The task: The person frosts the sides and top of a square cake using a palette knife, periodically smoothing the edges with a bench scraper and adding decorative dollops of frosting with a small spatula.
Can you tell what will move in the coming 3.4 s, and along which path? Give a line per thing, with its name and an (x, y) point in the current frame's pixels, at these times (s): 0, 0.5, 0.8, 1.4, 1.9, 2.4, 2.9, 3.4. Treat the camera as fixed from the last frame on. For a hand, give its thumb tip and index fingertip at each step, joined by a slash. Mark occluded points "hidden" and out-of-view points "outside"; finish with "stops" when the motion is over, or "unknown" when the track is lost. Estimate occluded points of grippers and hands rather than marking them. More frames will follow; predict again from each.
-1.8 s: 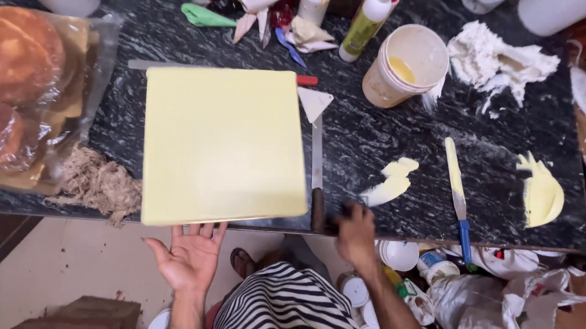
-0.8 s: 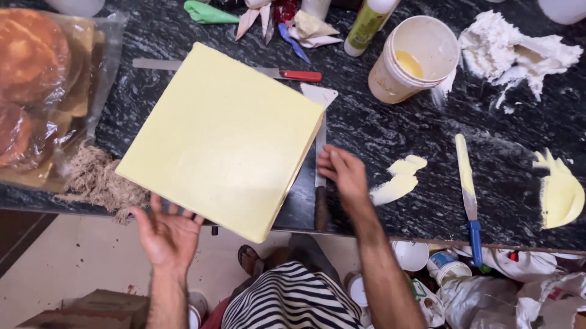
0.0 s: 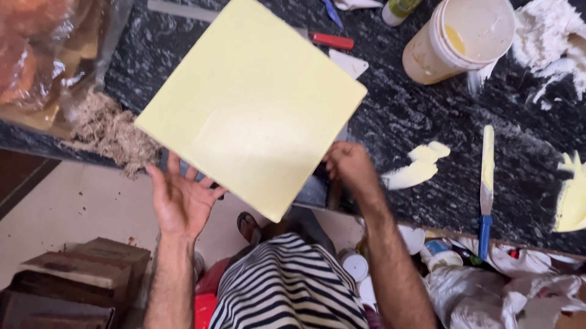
square yellow frosted cake on board: (251, 108) (249, 111) (256, 118) (248, 110) (251, 118) (247, 109) (244, 98) (252, 115)
small dark smoothing scraper: (327, 164) (372, 201) (352, 200) (336, 193) (319, 186) (375, 211) hidden hidden
left hand: (146, 168)/(177, 136) (159, 172)/(188, 142) (132, 191)/(183, 156) (148, 174)/(179, 144) (144, 184)/(172, 149) (162, 176)/(188, 146) (132, 190)/(171, 149) (150, 184)/(178, 150)
right hand: (331, 153)/(323, 162) (367, 203)/(363, 204) (365, 205)/(367, 188) (357, 97)/(345, 104) (321, 170)/(316, 180) (385, 214)/(385, 203) (358, 145)/(349, 144) (356, 91)/(346, 100)

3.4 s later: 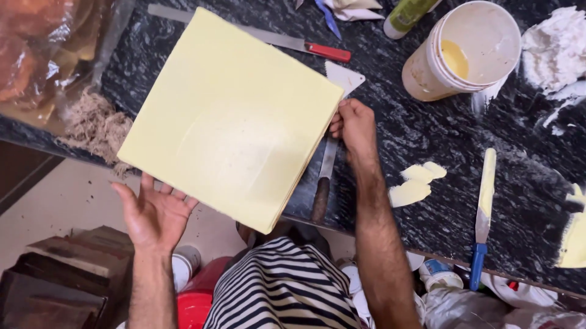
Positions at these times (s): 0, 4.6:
square yellow frosted cake on board: (233, 121) (246, 117)
right hand: (345, 103)/(334, 111) (472, 185)/(477, 176)

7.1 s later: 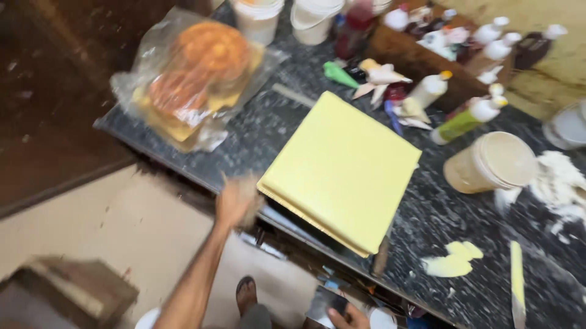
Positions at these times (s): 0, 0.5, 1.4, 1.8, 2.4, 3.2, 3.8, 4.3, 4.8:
square yellow frosted cake on board: (341, 174) (341, 174) (335, 161) (339, 160) (338, 155) (349, 155) (349, 157) (341, 162) (340, 159)
black toothed card scraper: (327, 306) (362, 263) (436, 174) (444, 169) (432, 181) (420, 210) (411, 240) (444, 222) (435, 166)
beige fibrous wiping rag: (245, 196) (233, 261) (252, 136) stops
left hand: (256, 198)/(253, 185) (243, 249)/(243, 244) (317, 229)/(317, 206) (316, 226)/(317, 208) (323, 229)/(325, 207) (337, 231)/(339, 206) (337, 238)/(339, 212) (304, 213)/(308, 200) (308, 199)/(319, 194)
right hand: (324, 308)/(324, 299) (259, 268)/(258, 253) (442, 182)/(440, 180) (445, 174)/(443, 172) (431, 190)/(429, 188) (428, 218)/(427, 219) (420, 249)/(422, 252) (447, 231)/(446, 226) (438, 173)/(435, 172)

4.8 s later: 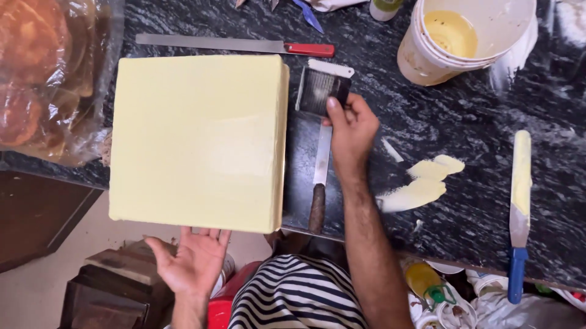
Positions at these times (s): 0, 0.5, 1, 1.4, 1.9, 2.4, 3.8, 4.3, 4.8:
black toothed card scraper: (322, 92) (316, 104) (314, 131) (314, 153) (296, 193) (299, 223) (316, 96) (309, 129) (301, 162)
left hand: (140, 240)/(187, 201) (136, 238)/(179, 204) (145, 235)/(194, 202) (147, 237)/(197, 202) (150, 234)/(196, 201) (151, 237)/(198, 205) (138, 237)/(195, 203) (147, 238)/(200, 202) (148, 241)/(201, 204)
right hand: (328, 103)/(327, 100) (325, 113)/(325, 111) (320, 142)/(321, 147) (315, 168)/(319, 173) (308, 198)/(323, 212) (301, 237)/(310, 239) (322, 109)/(322, 107) (316, 139)/(319, 141) (313, 169)/(317, 172)

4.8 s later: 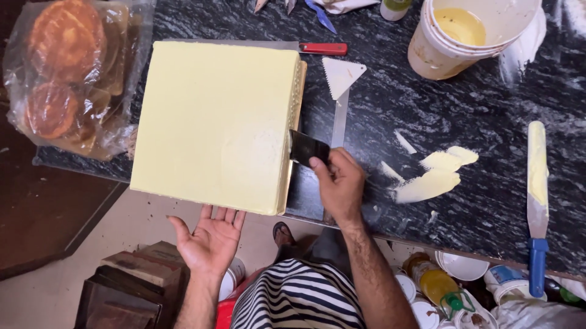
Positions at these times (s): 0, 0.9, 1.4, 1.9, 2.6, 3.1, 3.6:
black toothed card scraper: (309, 149) (309, 194) (352, 211) (336, 88) (327, 112) (313, 143) (319, 158)
left hand: (165, 217)/(215, 190) (171, 215)/(215, 190) (136, 226)/(180, 191) (153, 237)/(204, 203) (155, 229)/(204, 200) (157, 227)/(205, 198) (160, 224)/(208, 196)
right hand: (320, 156)/(324, 160) (308, 209)/(316, 211) (363, 210)/(363, 204) (342, 98)/(341, 91) (334, 122)/(333, 115) (321, 152)/(323, 152) (319, 172)/(328, 181)

